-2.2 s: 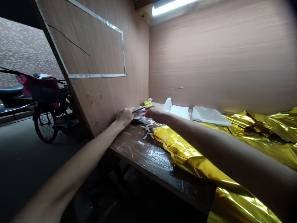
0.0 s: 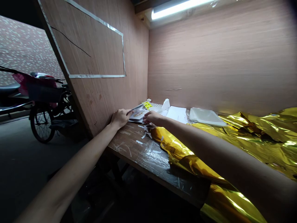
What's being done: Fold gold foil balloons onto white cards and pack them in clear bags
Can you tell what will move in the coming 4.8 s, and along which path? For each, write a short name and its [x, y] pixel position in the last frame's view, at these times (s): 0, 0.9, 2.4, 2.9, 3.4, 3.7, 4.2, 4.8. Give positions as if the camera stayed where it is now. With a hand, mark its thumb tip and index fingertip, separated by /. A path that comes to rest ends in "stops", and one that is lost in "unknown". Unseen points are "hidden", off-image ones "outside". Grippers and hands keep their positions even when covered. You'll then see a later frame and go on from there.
gold foil balloon: [188, 160] [188, 160] [262, 169] [212, 140] [198, 139] [190, 140] [206, 142] [208, 142]
left hand: [134, 111]/[132, 111] [134, 110]/[134, 107] [186, 166]/[188, 165] [180, 142]/[173, 138] [177, 141]/[167, 130] [175, 134]/[165, 129] [208, 159]/[206, 149] [204, 155]/[201, 154]
right hand: [143, 120]/[144, 119] [178, 114]/[176, 116] outside [268, 144]/[255, 129] [221, 145]/[212, 141] [218, 145]/[211, 140] [220, 145]/[212, 140] [222, 144]/[213, 137]

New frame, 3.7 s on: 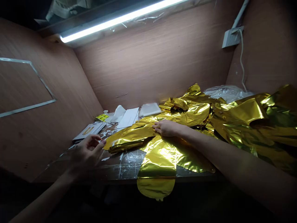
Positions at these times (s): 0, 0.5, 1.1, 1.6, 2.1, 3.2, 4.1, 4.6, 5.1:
gold foil balloon: [135, 138] [142, 134] [143, 133] [140, 133] [137, 133] [139, 124] [156, 131] stops
left hand: [109, 141]/[104, 140] [141, 147]/[143, 140] [138, 146]/[140, 145] [133, 146]/[136, 142] [122, 148]/[125, 144] [136, 124]/[136, 121] [143, 144]/[147, 145] [142, 142]/[146, 143] [144, 148]/[152, 140]
right hand: [153, 131]/[151, 129] [154, 131]/[152, 129] [152, 131]/[149, 127] [149, 135]/[149, 138] [149, 135]/[151, 138] [155, 121]/[157, 121] [164, 116]/[167, 114] stops

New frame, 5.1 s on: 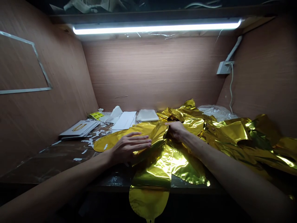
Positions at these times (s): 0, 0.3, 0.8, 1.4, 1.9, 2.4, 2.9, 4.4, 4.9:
left hand: [143, 153]/[154, 146] [142, 157]/[150, 147] [145, 161]/[153, 157] [144, 163]/[152, 159] [144, 160]/[152, 158] [145, 156]/[149, 156] [140, 163]/[147, 155] [156, 137]/[151, 138] [155, 136]/[150, 133]
right hand: [163, 124]/[167, 123] [165, 121]/[167, 120] [162, 127]/[165, 126] [156, 129]/[159, 128] [160, 133]/[157, 128] [159, 134]/[151, 133] [162, 137]/[151, 134] [156, 141]/[152, 136] [157, 139]/[154, 135]

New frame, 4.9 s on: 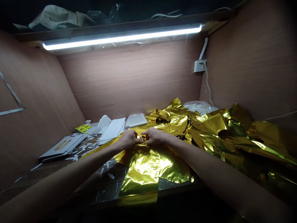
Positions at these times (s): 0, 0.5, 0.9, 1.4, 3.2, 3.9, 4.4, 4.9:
left hand: [143, 141]/[139, 139] [138, 146]/[141, 151] [148, 168]/[148, 145] [145, 161]/[149, 147] [137, 151]/[138, 146] [142, 156]/[141, 143] [141, 156]/[140, 142] [139, 152]/[141, 141]
right hand: [145, 143]/[142, 140] [145, 144]/[145, 141] [142, 138]/[142, 133] [141, 138]/[144, 139] [141, 146]/[139, 138] [141, 142]/[141, 137] [142, 138]/[141, 137] [142, 140]/[141, 141]

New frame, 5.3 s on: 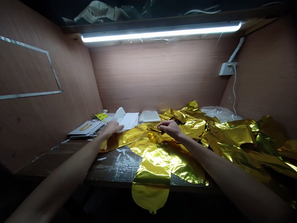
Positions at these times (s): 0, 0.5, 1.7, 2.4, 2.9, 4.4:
gold foil balloon: [155, 129] [156, 129] [155, 130] [155, 131] [155, 130] [153, 123]
white card: [129, 121] [128, 118] [131, 115] [126, 114] [94, 79] [122, 95]
left hand: [124, 126]/[120, 129] [121, 124]/[118, 124] [123, 113]/[123, 111] [119, 123]/[120, 120] [106, 103]/[103, 100] [125, 116]/[123, 111]

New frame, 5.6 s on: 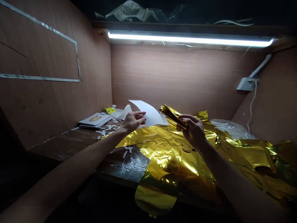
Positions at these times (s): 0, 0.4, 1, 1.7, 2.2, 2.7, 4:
gold foil balloon: [174, 116] [175, 123] [167, 131] [163, 131] [161, 137] [164, 158] [156, 152]
white card: [148, 113] [144, 103] [145, 91] [161, 144] [164, 147] [161, 137] [159, 133]
left hand: [148, 118]/[146, 113] [147, 117]/[145, 111] [147, 115]/[145, 109] [157, 137]/[154, 139] [160, 135]/[155, 138] [167, 152]/[155, 153] [159, 162]/[157, 153]
right hand: [181, 120]/[179, 118] [179, 126]/[176, 125] [172, 131]/[169, 131] [168, 131]/[165, 130] [169, 125]/[165, 127] [164, 138]/[165, 128] [164, 144]/[164, 141]

